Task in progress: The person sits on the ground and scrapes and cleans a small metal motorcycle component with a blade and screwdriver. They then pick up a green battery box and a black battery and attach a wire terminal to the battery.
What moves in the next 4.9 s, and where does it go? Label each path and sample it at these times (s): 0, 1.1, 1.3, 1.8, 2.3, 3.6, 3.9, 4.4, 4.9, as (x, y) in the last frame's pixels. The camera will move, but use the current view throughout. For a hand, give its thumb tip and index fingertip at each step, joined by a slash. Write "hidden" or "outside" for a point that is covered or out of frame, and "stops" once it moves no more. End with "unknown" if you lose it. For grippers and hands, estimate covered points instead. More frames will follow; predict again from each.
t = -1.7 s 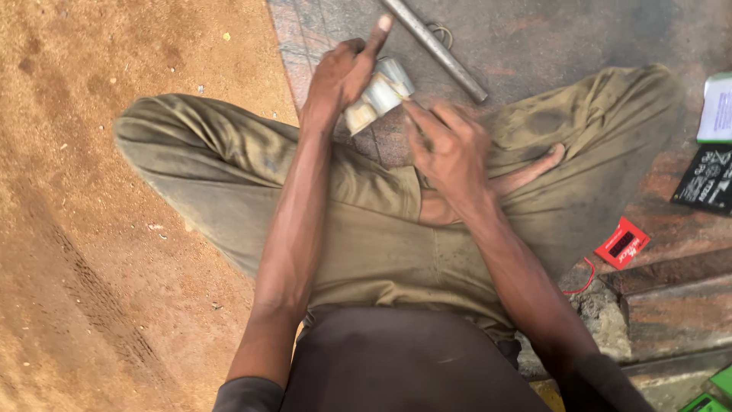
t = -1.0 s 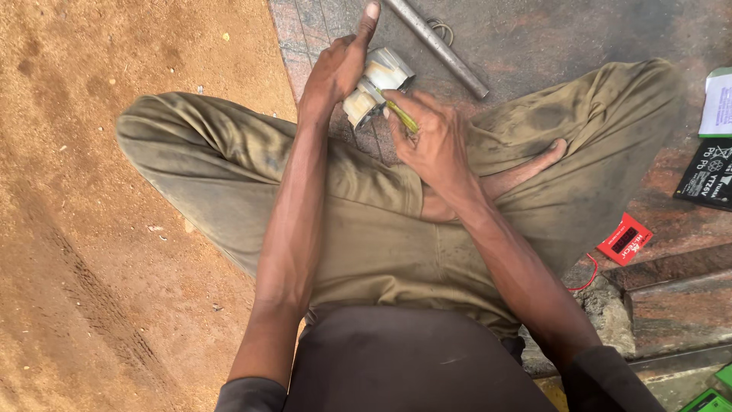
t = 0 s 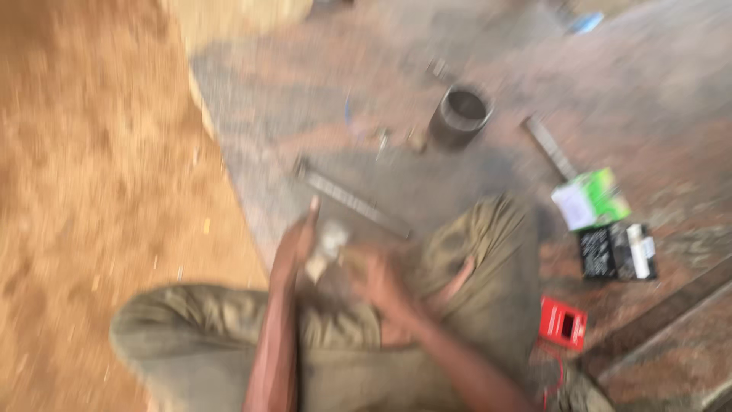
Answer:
small silver metal motorcycle component: (326, 248) (319, 239) (322, 239) (319, 235) (327, 225) (335, 226) stops
yellow-green handled screwdriver: (352, 261) (350, 277) (352, 277) (362, 274) (374, 249) hidden (356, 227) (351, 224) (361, 236)
left hand: (314, 202)/(312, 211) (334, 216)/(304, 211) (339, 227)/(307, 205) (311, 213)/(294, 206) (310, 225)/(286, 213) (340, 254)/(328, 210) stops
right hand: (346, 263)/(341, 243) (351, 282)/(347, 267) (349, 284)/(347, 270) (359, 279)/(355, 261) (372, 257)/(370, 236) (360, 247)/(351, 224) (366, 244)/(354, 220) (360, 242)/(346, 218) (358, 235)/(352, 217)

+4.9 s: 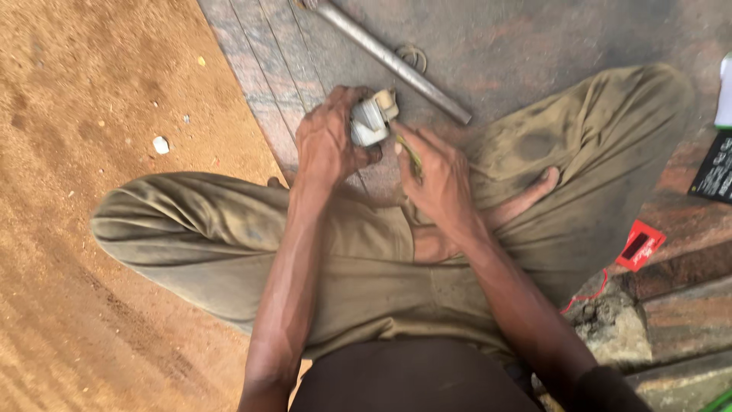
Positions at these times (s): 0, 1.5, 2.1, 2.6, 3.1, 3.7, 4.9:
yellow-green handled screwdriver: (406, 148) (403, 141) (396, 136) (391, 131) (391, 135) (386, 135) hidden
right hand: (403, 146)/(396, 118) (403, 150)/(397, 124) (397, 148)/(390, 120) (381, 137)/(381, 112) (382, 139)/(380, 116) (378, 138)/(375, 113) (378, 145)/(375, 124)

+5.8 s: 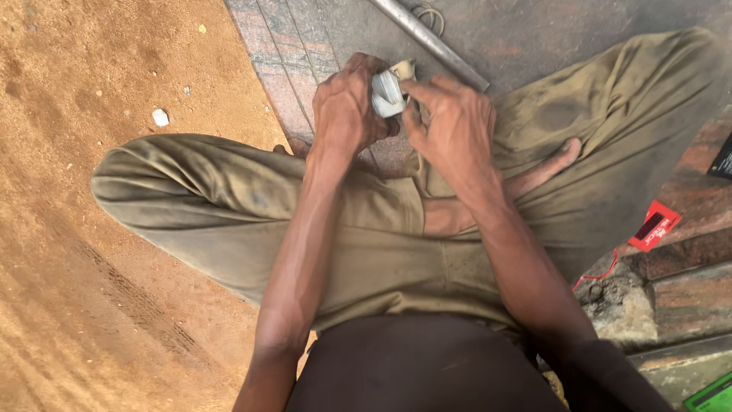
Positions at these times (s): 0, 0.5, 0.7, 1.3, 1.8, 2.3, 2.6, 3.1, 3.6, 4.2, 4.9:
right hand: (408, 117)/(404, 89) (423, 120)/(418, 91) (416, 114)/(413, 86) (430, 119)/(421, 83) (421, 115)/(417, 84) (423, 122)/(414, 87) (424, 122)/(414, 89) (419, 123)/(413, 88) (420, 106)/(420, 82) (421, 102)/(421, 82) (420, 117)/(421, 99)

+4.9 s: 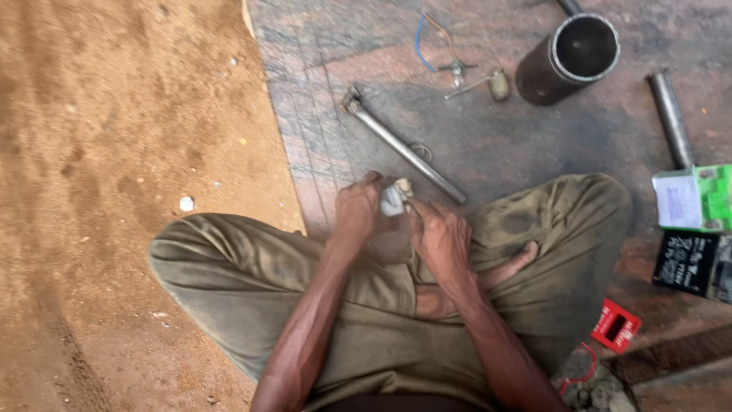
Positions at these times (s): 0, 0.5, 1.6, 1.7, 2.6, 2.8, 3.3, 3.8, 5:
small silver metal motorcycle component: (395, 198) (392, 194) (375, 182) (374, 181) (379, 205) (375, 203) (368, 188) (371, 185) (376, 184)
yellow-green handled screwdriver: hidden hidden (415, 209) (413, 209) (437, 203) (436, 205) (421, 197) (403, 195) (409, 200)
left hand: (391, 225)/(392, 182) (390, 223)/(390, 176) (383, 209)/(378, 169) (383, 209)/(379, 167) (389, 204)/(384, 173) (385, 201)/(373, 176) (379, 178)/(362, 158) (360, 164)/(364, 160) (362, 164)/(361, 162)
right hand: (413, 215)/(414, 202) (418, 213)/(422, 203) (408, 211)/(408, 197) (408, 210)/(406, 196) (430, 204)/(436, 187) (429, 208)/(433, 193) (416, 199)/(418, 181) (402, 202)/(402, 184) (401, 201)/(399, 187)

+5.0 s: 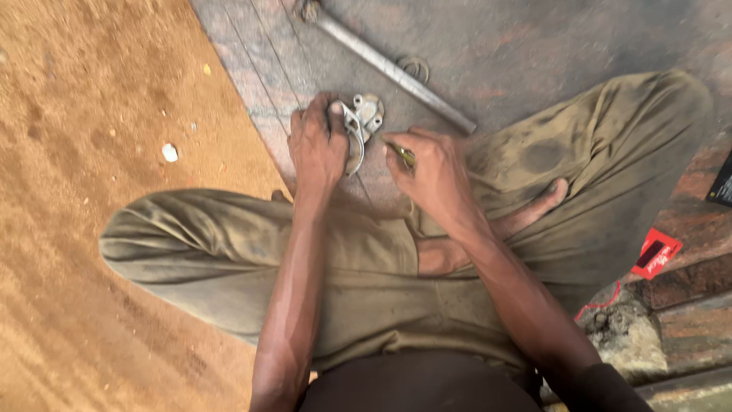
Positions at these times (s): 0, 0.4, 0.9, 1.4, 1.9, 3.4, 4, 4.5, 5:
yellow-green handled screwdriver: (399, 151) (401, 146) (406, 141) (407, 147) (405, 155) (407, 143) (411, 144) (410, 142) (416, 141)
right hand: (389, 153)/(386, 136) (392, 148)/(391, 130) (392, 135)/(396, 128) (391, 147)/(393, 139) (391, 148)/(391, 135) (396, 148)/(392, 131) (399, 143)/(399, 129) stops

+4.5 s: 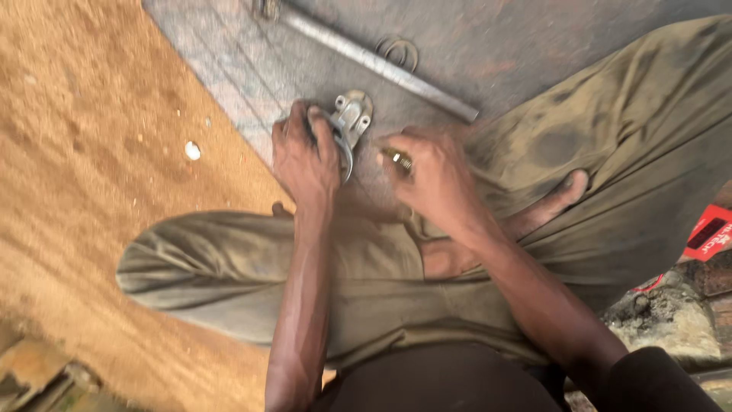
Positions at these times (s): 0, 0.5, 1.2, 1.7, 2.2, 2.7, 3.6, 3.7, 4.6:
small silver metal motorcycle component: (347, 128) (347, 129) (349, 135) (346, 136) (347, 137) (346, 137) (324, 153) (329, 162) (334, 173)
yellow-green handled screwdriver: (396, 158) (403, 155) (398, 165) (400, 157) (392, 165) (403, 158) (416, 151) (404, 171) (379, 212)
left hand: (314, 112)/(312, 107) (314, 112)/(308, 104) (318, 119)/(317, 111) (316, 117)/(317, 114) (315, 116)/(311, 110) (317, 118)/(312, 108) (256, 122)/(284, 126) (266, 118)/(279, 141) (286, 144)/(326, 128)
right hand: (384, 159)/(381, 145) (385, 156)/(382, 139) (383, 164)/(376, 148) (381, 157)/(386, 149) (380, 166)/(378, 149) (391, 153)/(389, 136) (411, 158)/(409, 139) (395, 176)/(393, 156) (362, 212)/(360, 194)

